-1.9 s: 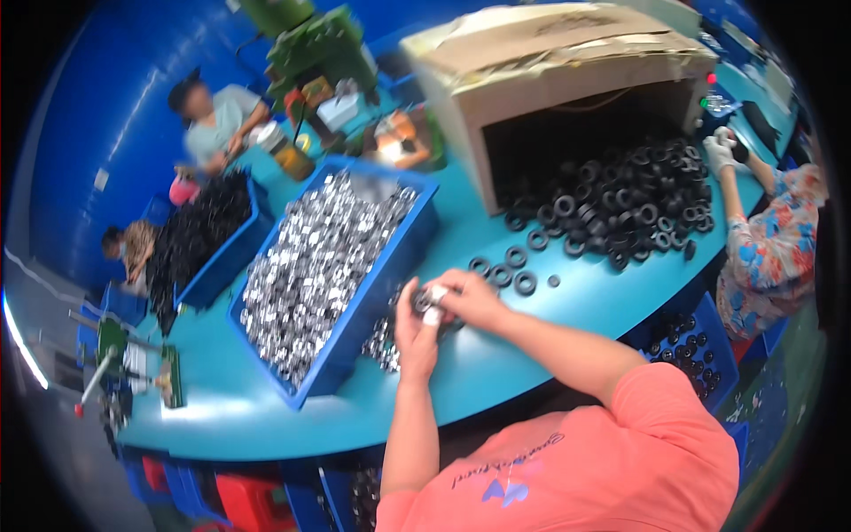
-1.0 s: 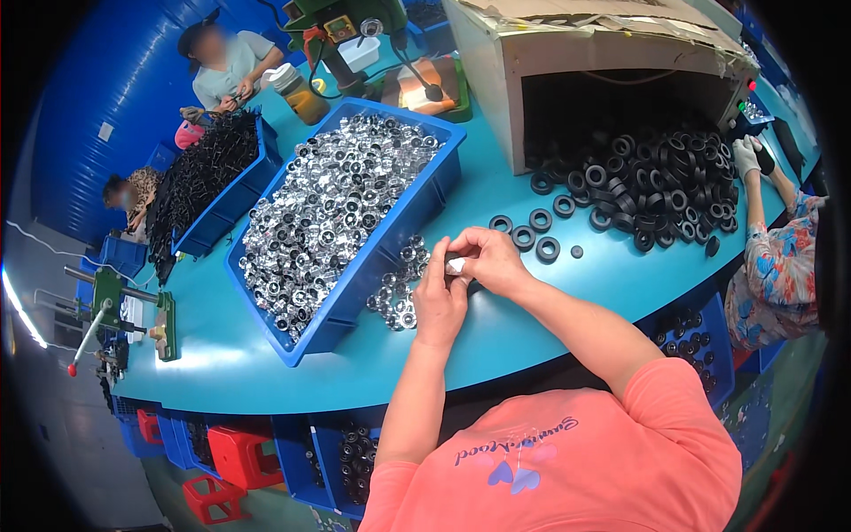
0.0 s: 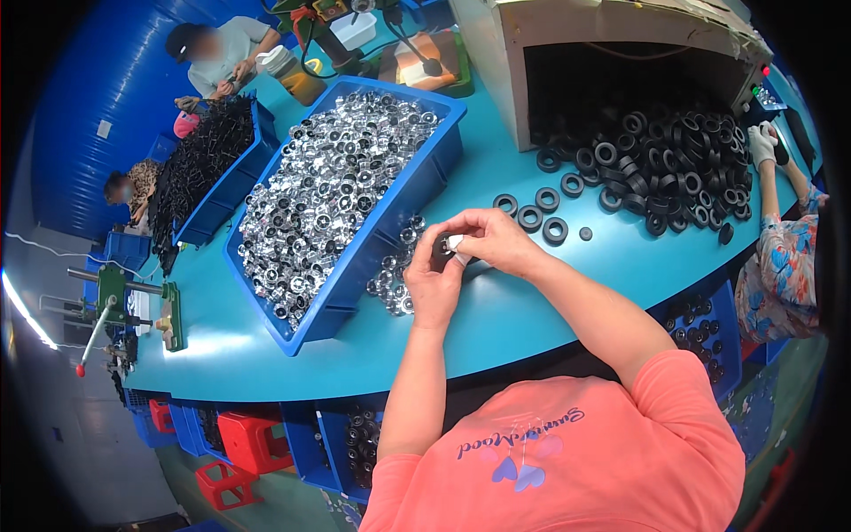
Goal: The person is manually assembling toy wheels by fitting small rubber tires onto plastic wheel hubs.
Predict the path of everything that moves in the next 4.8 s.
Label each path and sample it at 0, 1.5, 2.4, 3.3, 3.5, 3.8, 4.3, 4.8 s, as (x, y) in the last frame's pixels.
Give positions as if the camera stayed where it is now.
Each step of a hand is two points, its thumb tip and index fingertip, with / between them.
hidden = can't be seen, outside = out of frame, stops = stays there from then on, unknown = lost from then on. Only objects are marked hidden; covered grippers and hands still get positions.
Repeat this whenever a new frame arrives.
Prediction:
left hand: (466, 251)/(446, 224) (425, 246)/(435, 234) (447, 246)/(440, 229) (466, 255)/(443, 225) (466, 255)/(444, 225) (463, 252)/(439, 220) (447, 251)/(438, 228) (462, 254)/(438, 226)
right hand: (456, 245)/(443, 232) (446, 255)/(443, 238) (452, 234)/(444, 233) (455, 234)/(446, 227) (453, 242)/(444, 231) (456, 229)/(448, 221) (456, 231)/(446, 228) (457, 222)/(448, 223)

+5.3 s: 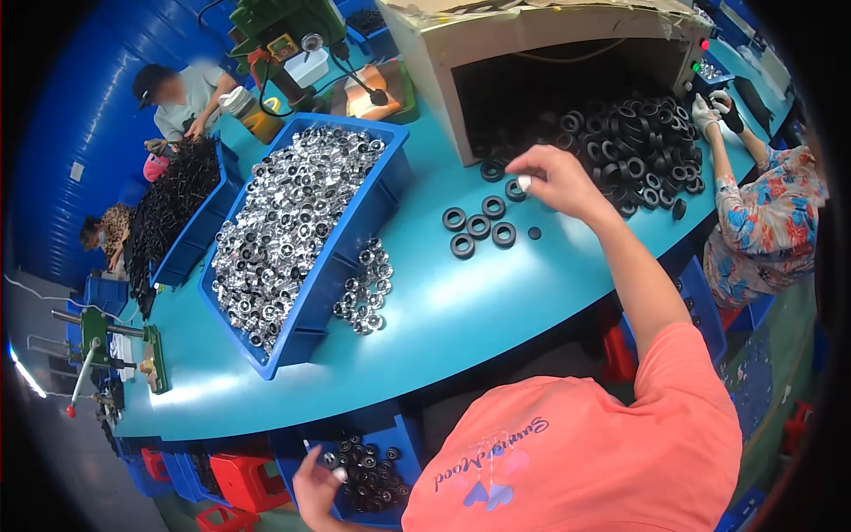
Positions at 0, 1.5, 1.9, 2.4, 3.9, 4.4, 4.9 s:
black rubber tire: (493, 206) (396, 303) (374, 313) (369, 309) (397, 265) stops
chrome wheel hub: hidden hidden hidden (387, 273) (404, 257) (405, 263) (408, 264)
black rubber tire: (504, 234) (472, 285) (469, 182) stops
left hand: (340, 467)/(322, 446) (400, 316)/(380, 296) (345, 326)/(369, 300) (341, 320)/(360, 292) (390, 270)/(387, 247) stops
right hand: (521, 187)/(507, 170) (480, 304)/(466, 298) (430, 263)/(414, 254) (399, 278)/(385, 264) (421, 264)/(401, 248) (418, 270)/(401, 254) (416, 269)/(409, 253)

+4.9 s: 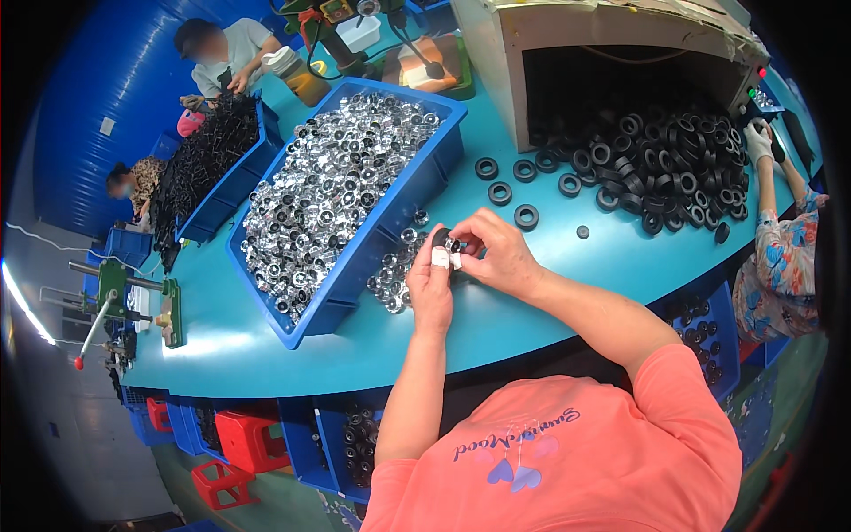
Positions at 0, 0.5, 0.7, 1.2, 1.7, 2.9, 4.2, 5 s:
black rubber tire: (487, 169) (487, 169) (487, 169) (487, 169) (487, 169) (487, 169) (485, 164) (429, 279)
chrome wheel hub: (455, 246) (450, 250) (438, 252) (437, 257) (443, 246) (450, 253) hidden hidden
left hand: (440, 250)/(439, 228) (447, 251)/(443, 229) (439, 249)/(438, 234) (438, 251)/(437, 241) (442, 248)/(436, 226) (469, 260)/(448, 230) (376, 395)/(359, 373) (400, 277)/(425, 255)
right hand: (463, 253)/(458, 235) (462, 254)/(453, 240) (462, 250)/(448, 229) (458, 263)/(442, 253) (462, 248)/(445, 235) (463, 256)/(451, 244) (485, 178)/(492, 158) (436, 224)/(420, 214)

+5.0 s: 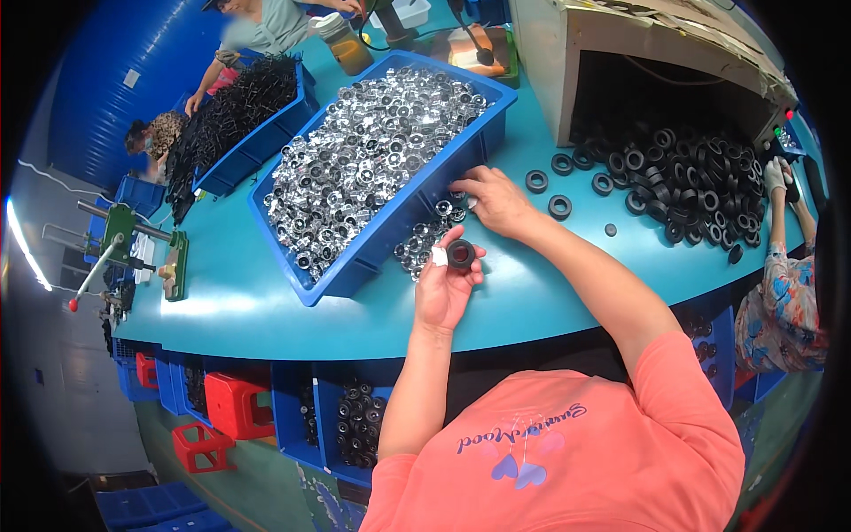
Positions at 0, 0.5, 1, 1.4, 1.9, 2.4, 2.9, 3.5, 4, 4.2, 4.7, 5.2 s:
black rubber tire: (460, 253) (458, 252) (460, 251) (463, 251) (462, 254) (460, 253) (457, 247) (464, 254) (459, 254) (461, 252) (471, 253) (481, 257)
chrome wheel hub: (459, 198) (482, 208) (483, 241) (473, 251) (471, 252) (469, 252) (466, 249) (465, 256) (459, 256) (462, 254) (472, 255) (473, 255)
left hand: (432, 246)/(458, 229) (429, 245)/(455, 229) (436, 248)/(455, 229) (449, 250)/(461, 229) (443, 247)/(462, 231) (445, 250)/(460, 235) (465, 252)/(457, 231) (466, 253)/(465, 239) (460, 251)/(462, 236) (461, 251)/(463, 236) (486, 266)/(469, 228) (480, 266)/(478, 232)
right hand: (471, 202)/(457, 189) (483, 222)/(478, 201) (482, 260)/(475, 237) (480, 264)/(475, 243) (477, 267)/(469, 243) (480, 264)/(468, 244) (480, 259)/(471, 239) (482, 261)/(466, 246) (479, 261)/(462, 245) (481, 262)/(464, 247) (477, 255)/(466, 241) (479, 256)/(475, 246)

